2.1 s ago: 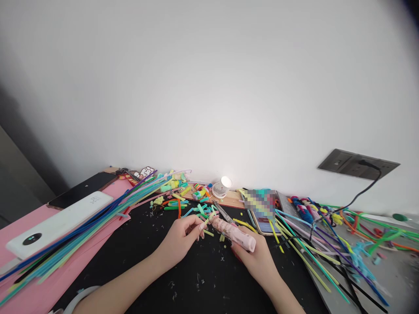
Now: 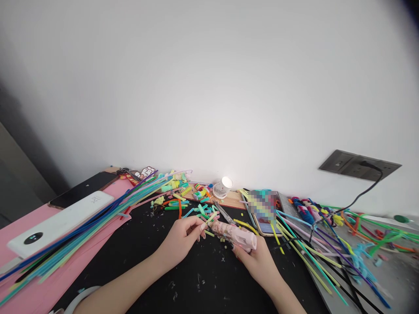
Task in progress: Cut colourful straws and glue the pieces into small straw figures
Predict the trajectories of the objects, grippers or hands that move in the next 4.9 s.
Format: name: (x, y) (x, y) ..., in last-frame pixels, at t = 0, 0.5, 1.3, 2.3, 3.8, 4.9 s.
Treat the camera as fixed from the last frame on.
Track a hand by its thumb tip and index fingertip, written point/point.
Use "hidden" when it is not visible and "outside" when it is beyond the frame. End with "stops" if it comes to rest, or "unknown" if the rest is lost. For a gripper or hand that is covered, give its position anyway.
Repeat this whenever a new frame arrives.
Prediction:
pink hot glue gun: (234, 235) (236, 232) (227, 247) (220, 271) stops
short light green straw piece: (209, 220) (210, 220) (195, 202) (199, 201) (207, 215) (217, 226)
short light green straw piece: hidden hidden hidden (237, 222) (227, 226) (217, 232)
left hand: (205, 224)/(204, 237) (205, 224)/(204, 238) (192, 209)/(194, 215) (193, 210)/(194, 217) (201, 219)/(202, 230) (205, 229)/(210, 239)
right hand: (233, 244)/(232, 243) (235, 241)/(231, 235) (241, 255)/(227, 233) (237, 234)/(230, 229) (237, 220)/(236, 224) (229, 228)/(230, 232)

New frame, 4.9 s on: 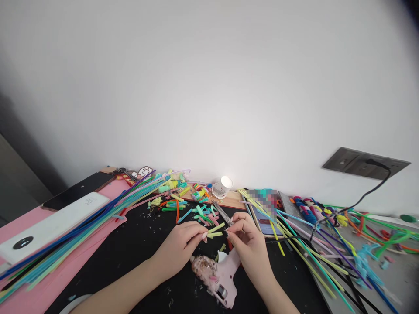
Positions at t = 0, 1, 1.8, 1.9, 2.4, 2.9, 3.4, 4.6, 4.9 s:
left hand: (203, 232)/(209, 243) (205, 234)/(211, 246) (207, 236)/(214, 242) (206, 237)/(214, 242) (201, 233)/(210, 237) (202, 233)/(211, 237) (202, 233)/(210, 236) (201, 229)/(208, 236) (203, 233)/(210, 230)
right hand: (228, 231)/(229, 235) (229, 231)/(231, 236) (229, 230)/(231, 235) (229, 231)/(231, 235) (227, 233)/(229, 219) (227, 234)/(225, 230) (226, 235)/(224, 233) stops

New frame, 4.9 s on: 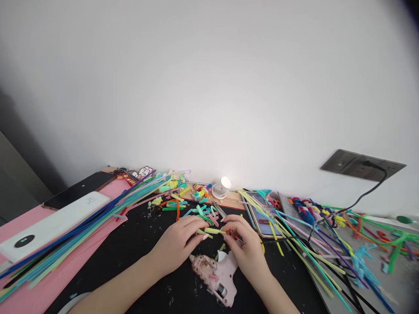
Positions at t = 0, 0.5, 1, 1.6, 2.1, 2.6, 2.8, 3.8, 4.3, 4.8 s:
short light green straw piece: (213, 230) (209, 236) (209, 237) (209, 237) (207, 238) (209, 237) (210, 235) stops
short light green straw piece: (215, 232) (212, 237) (212, 237) (212, 238) (210, 239) (212, 238) (213, 236) stops
left hand: (203, 233)/(210, 230) (204, 236)/(209, 240) (205, 236)/(208, 240) (205, 237)/(209, 241) (206, 240)/(211, 242) (204, 238)/(208, 242) (203, 236)/(208, 239) stops
right hand: (227, 234)/(222, 235) (224, 238)/(219, 239) (224, 239)/(219, 240) (224, 240)/(219, 240) (222, 242)/(218, 242) (225, 240)/(219, 241) (225, 238)/(220, 239) (225, 238)/(221, 237) (225, 236)/(222, 239) (227, 235)/(224, 236)

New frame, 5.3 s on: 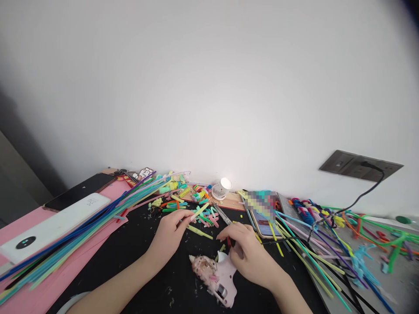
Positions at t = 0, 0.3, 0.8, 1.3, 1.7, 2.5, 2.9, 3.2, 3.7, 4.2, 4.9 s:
pink hot glue gun: (217, 276) (218, 275) (226, 249) (230, 230) (243, 220) (247, 217) (245, 218) (247, 218) (233, 227) (227, 231) (225, 231)
short light green straw piece: (200, 211) (194, 206) (192, 205) (198, 212) (205, 258) stops
short light green straw piece: (201, 211) (196, 206) (193, 205) (199, 212) (206, 258) stops
short light green straw piece: (204, 235) (204, 235) (204, 235) (204, 235) (204, 235) (205, 239) (206, 226) (205, 225) (203, 220) (200, 217) (203, 216)
left hand: (192, 216)/(195, 219) (189, 212)/(192, 215) (187, 210)/(190, 213) (193, 218)/(194, 227) (198, 242)/(205, 246) (198, 232)/(203, 239) (195, 224)/(202, 227) (196, 223)/(200, 226) (198, 221)/(198, 218) (196, 219)/(196, 215) (198, 218)/(196, 208)
right hand: (239, 251)/(222, 244) (253, 271)/(223, 255) (240, 252)/(226, 242) (231, 236)/(227, 229) (240, 226)/(237, 221) (243, 222)/(240, 217) (241, 224)/(238, 219) (243, 223)/(239, 216) (232, 235)/(232, 236) (228, 238)/(231, 243) (225, 240)/(224, 241)

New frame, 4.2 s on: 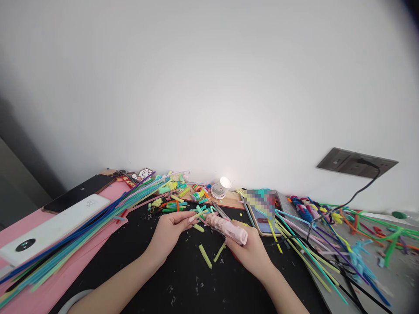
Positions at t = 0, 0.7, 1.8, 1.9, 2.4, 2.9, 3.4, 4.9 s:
pink hot glue gun: (227, 229) (225, 229) (229, 225) (229, 225) (230, 223) (234, 221) (228, 225) (226, 227)
right hand: (228, 236)/(231, 241) (225, 238)/(224, 239) (228, 233)/(224, 231) (228, 233)/(224, 229) (229, 231)/(228, 232) (232, 229)/(228, 223) (228, 234)/(226, 232) (227, 235)/(226, 236)

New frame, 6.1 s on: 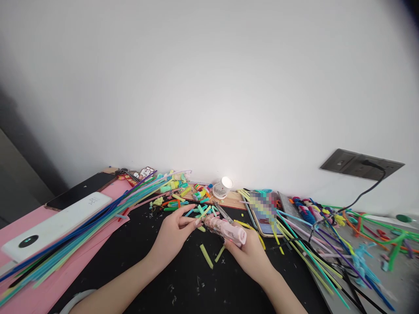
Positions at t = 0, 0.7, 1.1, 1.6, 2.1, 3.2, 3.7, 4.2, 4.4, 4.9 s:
pink hot glue gun: (226, 229) (226, 229) (229, 226) (232, 222) (226, 231) (240, 217) (237, 222) (237, 220) (241, 222) (241, 222)
short light green straw piece: (220, 253) (220, 253) (220, 253) (220, 253) (220, 253) (220, 253) (220, 253) (220, 253) (220, 253) (222, 238)
right hand: (227, 239)/(229, 243) (228, 237)/(225, 237) (229, 233)/(228, 234) (232, 230)/(233, 233) (227, 239)/(232, 244) (239, 225)/(238, 219) (249, 234)/(243, 220) (242, 226)/(242, 216) (226, 245)/(227, 244) (230, 241)/(226, 244)

